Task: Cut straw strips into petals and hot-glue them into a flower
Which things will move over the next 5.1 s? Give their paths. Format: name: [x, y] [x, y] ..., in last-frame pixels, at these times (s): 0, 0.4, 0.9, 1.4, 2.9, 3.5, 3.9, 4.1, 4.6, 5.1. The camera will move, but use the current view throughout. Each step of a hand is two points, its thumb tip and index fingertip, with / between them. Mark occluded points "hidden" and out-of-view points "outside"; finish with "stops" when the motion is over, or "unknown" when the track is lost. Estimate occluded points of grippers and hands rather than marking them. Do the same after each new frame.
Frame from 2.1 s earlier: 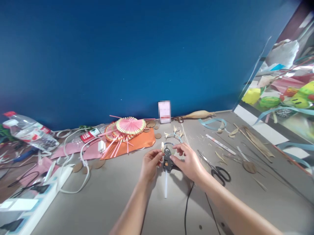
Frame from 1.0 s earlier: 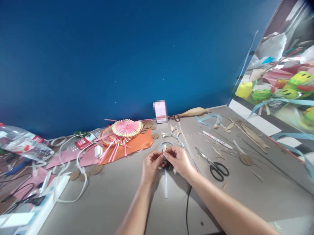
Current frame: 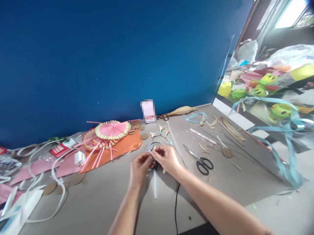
small straw flower: [153, 150] [149, 150] [149, 150] [148, 150] [149, 152] [147, 148] stops
pale straw petal: [204, 148] hidden hidden hidden [150, 154] stops
left hand: [153, 156]/[153, 156] [149, 155]/[148, 154] [150, 155]/[149, 154] [149, 155]/[148, 154] [152, 155]/[151, 156] [149, 154]/[148, 155] [148, 154]/[147, 154] [149, 154]/[148, 154] [147, 153]/[146, 154] [149, 153]/[149, 155]
right hand: [152, 152]/[152, 157] [196, 140]/[193, 140] [197, 139]/[196, 142] unknown

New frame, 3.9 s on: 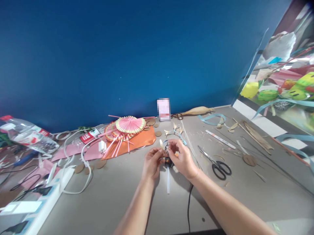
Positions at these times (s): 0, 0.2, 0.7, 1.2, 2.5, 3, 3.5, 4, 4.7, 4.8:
small straw flower: [161, 144] [163, 145] [162, 144] [163, 145] [166, 146] [166, 147] stops
right hand: [171, 149]/[168, 143] [169, 149]/[167, 143] [166, 150]/[167, 147] [167, 150]/[166, 151] stops

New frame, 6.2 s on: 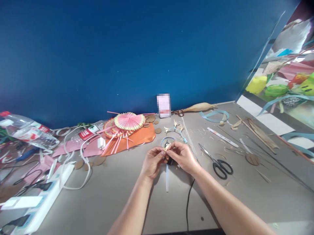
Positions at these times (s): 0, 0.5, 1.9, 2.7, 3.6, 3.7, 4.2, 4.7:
small straw flower: [167, 148] [166, 149] [168, 154] [171, 157] [168, 149] [167, 150] [165, 151] [169, 155]
left hand: [166, 152]/[164, 152] [167, 154]/[164, 153] [169, 153]/[170, 155] [169, 157]/[172, 157] [168, 154]/[168, 155] [168, 153]/[168, 154] [164, 151]/[165, 151] [168, 155]/[170, 157]
right hand: [166, 151]/[168, 152] [166, 153]/[167, 153] [170, 150]/[170, 152] [180, 140]/[183, 146] [167, 157]/[164, 160] [166, 157]/[163, 160] [172, 152]/[169, 160] [168, 157]/[170, 162]

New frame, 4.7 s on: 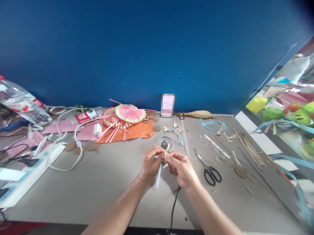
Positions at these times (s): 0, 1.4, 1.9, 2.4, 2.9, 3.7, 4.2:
black hot glue gun: [164, 154] [164, 154] [165, 156] [188, 161] [182, 161] stops
small straw flower: [166, 153] [155, 139] [155, 139] [163, 144] [166, 147] [167, 151] [167, 151]
left hand: [165, 153]/[166, 155] [156, 143]/[156, 143] [156, 143]/[156, 141] [161, 147]/[162, 146] [163, 148]/[166, 149] stops
right hand: [166, 155]/[167, 160] [164, 172]/[168, 171] [175, 164]/[171, 153] [183, 163]/[182, 168] [178, 164]/[186, 177] [177, 163]/[183, 173] [177, 163]/[185, 173]

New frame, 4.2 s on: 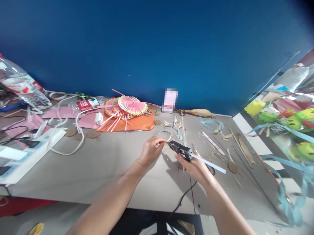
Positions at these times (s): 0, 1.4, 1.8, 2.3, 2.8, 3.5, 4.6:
black hot glue gun: [182, 151] [184, 149] [184, 149] [184, 150] [183, 150] [180, 152] [164, 156]
small straw flower: [167, 144] [168, 143] [168, 143] [168, 144] [167, 142] [156, 130] [158, 132]
left hand: [164, 142]/[166, 144] [165, 143]/[167, 144] [165, 143]/[167, 143] [165, 143]/[167, 143] [165, 142]/[166, 143] [157, 134]/[157, 135] [160, 137]/[159, 136]
right hand: [176, 155]/[182, 165] [179, 153]/[183, 165] [179, 153]/[182, 164] [179, 154]/[184, 167] [178, 154]/[186, 164] [176, 158]/[179, 153] [208, 157]/[204, 157]

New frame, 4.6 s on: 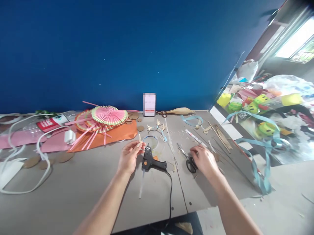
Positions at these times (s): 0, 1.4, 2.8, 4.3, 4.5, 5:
small straw flower: [140, 139] [144, 141] [147, 144] [149, 152] [148, 151] [148, 146]
left hand: [142, 144]/[142, 144] [146, 145]/[145, 146] [147, 148]/[147, 148] [151, 154]/[151, 155] [150, 151]/[150, 152] [148, 149]/[148, 149]
right hand: [193, 152]/[189, 153] [158, 145]/[153, 146] [149, 149]/[149, 147] [153, 152]/[151, 153] [152, 150]/[153, 151] [150, 150]/[149, 151]

